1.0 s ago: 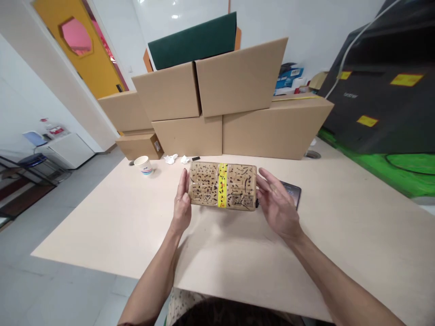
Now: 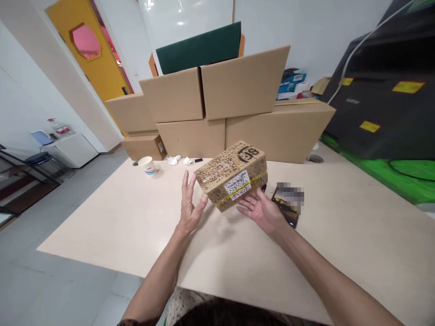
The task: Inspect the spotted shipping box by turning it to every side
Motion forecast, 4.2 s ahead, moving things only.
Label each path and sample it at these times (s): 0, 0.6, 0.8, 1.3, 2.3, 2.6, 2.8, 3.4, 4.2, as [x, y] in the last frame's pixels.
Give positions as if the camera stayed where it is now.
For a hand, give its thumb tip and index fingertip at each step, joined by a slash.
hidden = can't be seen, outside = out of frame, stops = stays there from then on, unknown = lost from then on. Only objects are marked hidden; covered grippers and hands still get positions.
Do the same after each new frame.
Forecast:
spotted shipping box with yellow tape: [232, 176] [233, 173] [235, 173] [234, 179] [228, 187] [235, 186] [239, 194] [242, 193] [249, 180]
left hand: [206, 197]/[194, 173] [225, 192]/[196, 171] [226, 199]/[198, 168] [208, 197]/[201, 171] [191, 184]/[195, 169] [184, 180]/[197, 176] [194, 178]/[200, 186] [196, 180]/[196, 173] [194, 179]/[205, 173]
right hand: [255, 185]/[246, 190] [239, 198]/[242, 195] [239, 199]/[241, 196] [275, 176]/[266, 177] [271, 181]/[266, 180] [279, 178]/[268, 176] [277, 178]/[269, 175] [277, 178]/[269, 174] [277, 187]/[281, 176]

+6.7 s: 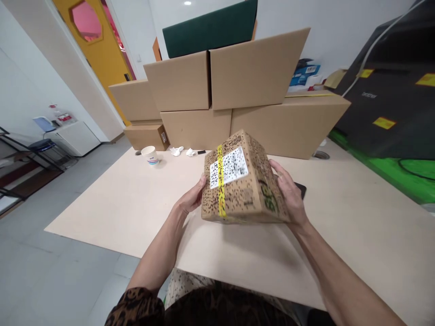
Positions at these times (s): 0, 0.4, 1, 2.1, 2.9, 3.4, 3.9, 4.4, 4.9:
spotted shipping box with yellow tape: [241, 179] [239, 189] [261, 174] [246, 179] [236, 167] [238, 178] [218, 178] [221, 184] [224, 191]
black smartphone with red edge: [300, 191] [300, 191] [300, 191] [300, 191] [300, 191] [300, 191] [300, 191] [300, 191] [286, 199]
left hand: [204, 175]/[220, 177] [215, 186]/[220, 168] [213, 185]/[205, 162] [221, 206]/[224, 172] [200, 172]/[199, 162] [201, 183]/[200, 159] [187, 169]/[188, 159] [196, 167]/[203, 169] [193, 176]/[188, 167]
right hand: [276, 174]/[267, 161] [272, 190]/[271, 158] [267, 183]/[271, 167] [287, 165]/[271, 170] [277, 175]/[272, 172] [266, 186]/[263, 165] [269, 176]/[263, 167] [258, 188]/[259, 183] [289, 180]/[298, 178]

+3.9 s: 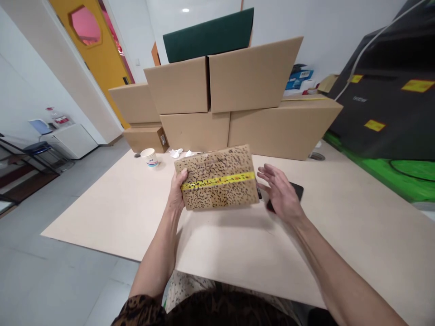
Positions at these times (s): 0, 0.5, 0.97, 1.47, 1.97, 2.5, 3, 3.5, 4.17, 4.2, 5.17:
spotted shipping box with yellow tape: [217, 179] [221, 185] [224, 192] stops
black smartphone with red edge: [296, 193] [296, 193] [285, 199] [298, 203] [310, 209] [382, 226] [311, 248] [234, 218] [228, 210] [229, 210] [228, 204]
left hand: [188, 170]/[188, 161] [196, 168]/[203, 171] [193, 177]/[188, 169] [295, 223]/[277, 217] [282, 213]/[277, 214] [323, 230]/[304, 221] [271, 231]/[270, 212] [205, 199]/[244, 201] [208, 196]/[245, 204] stops
right hand: [268, 177]/[261, 168] [256, 189]/[258, 184] [287, 181]/[295, 179] [283, 180]/[282, 182] [289, 177]/[288, 185] [304, 167]/[301, 170] [271, 178]/[259, 171] [245, 200]/[235, 183] [245, 203]/[235, 186] [245, 203]/[235, 186] [242, 205]/[235, 184]

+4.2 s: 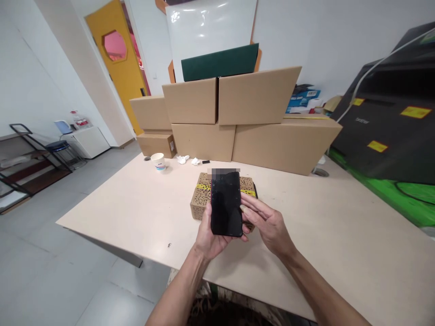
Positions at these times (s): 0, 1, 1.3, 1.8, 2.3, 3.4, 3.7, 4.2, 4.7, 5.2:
spotted shipping box with yellow tape: [205, 196] [205, 196] [205, 196] [205, 196] [205, 196] [205, 196] [227, 190] [220, 186] [221, 187] [228, 190]
black smartphone with red edge: [226, 203] [227, 201] [237, 207] [288, 185] [282, 199] stops
black marker pen: [256, 190] [256, 190] [256, 190] [256, 190] [256, 190] [263, 189] [263, 188] [263, 186] stops
left hand: [211, 199]/[244, 209] [212, 197]/[244, 208] [218, 200]/[253, 213] [217, 209]/[235, 196] [199, 206]/[213, 193] [194, 194]/[190, 190] [197, 194]/[197, 187] [197, 188]/[193, 184] [199, 190]/[199, 185] [189, 189]/[193, 182]
right hand: [244, 207]/[236, 192] [241, 209]/[236, 190] [245, 207]/[241, 202] [289, 181]/[294, 183] [283, 192]/[286, 196] [263, 195]/[259, 195] [254, 190]/[247, 188] [245, 197]/[244, 197] [251, 184]/[245, 192] [266, 184]/[250, 183]

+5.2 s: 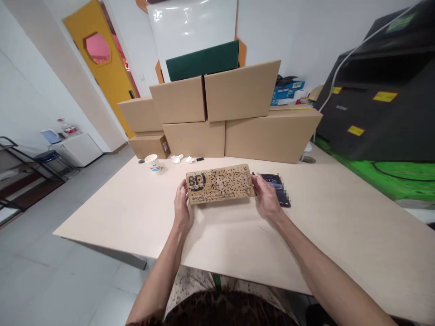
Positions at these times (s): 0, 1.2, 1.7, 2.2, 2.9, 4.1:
spotted shipping box with yellow tape: [220, 184] [218, 177] [222, 170] [222, 175] [222, 186] [226, 186]
left hand: [185, 187]/[188, 180] [194, 189]/[191, 175] [194, 170]/[192, 168] [188, 176]/[195, 167] [210, 182]/[207, 177] [196, 176]/[201, 175]
right hand: [257, 175]/[243, 176] [256, 176]/[247, 176] [251, 176]/[250, 169] [248, 184]/[242, 173] [246, 182]/[243, 176] [258, 177]/[251, 178]

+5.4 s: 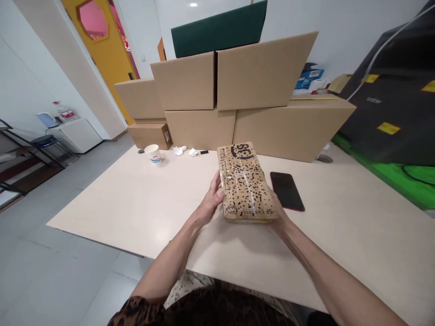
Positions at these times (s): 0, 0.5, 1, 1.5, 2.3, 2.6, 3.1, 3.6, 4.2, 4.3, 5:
spotted shipping box with yellow tape: [245, 182] [230, 176] [232, 180] [238, 182] [249, 167] [246, 174] [251, 168] [235, 172] [233, 162] [233, 163] [236, 173]
left hand: [223, 192]/[224, 168] [192, 169]/[214, 166] [208, 176]/[223, 176] [201, 173]/[209, 166] [230, 191]/[227, 172] [224, 183]/[204, 170] [219, 188]/[216, 169] [221, 187]/[208, 163] [209, 182]/[201, 161] [208, 180]/[202, 162] [210, 182]/[208, 164]
right hand: [256, 181]/[249, 183] [270, 178]/[256, 170] [264, 189]/[253, 169] [264, 188]/[259, 171] [287, 173]/[279, 163] [284, 172]/[275, 165] [284, 168]/[263, 176] [259, 176]/[248, 187] [270, 184]/[262, 172] [271, 183]/[262, 172] [275, 182]/[262, 170]

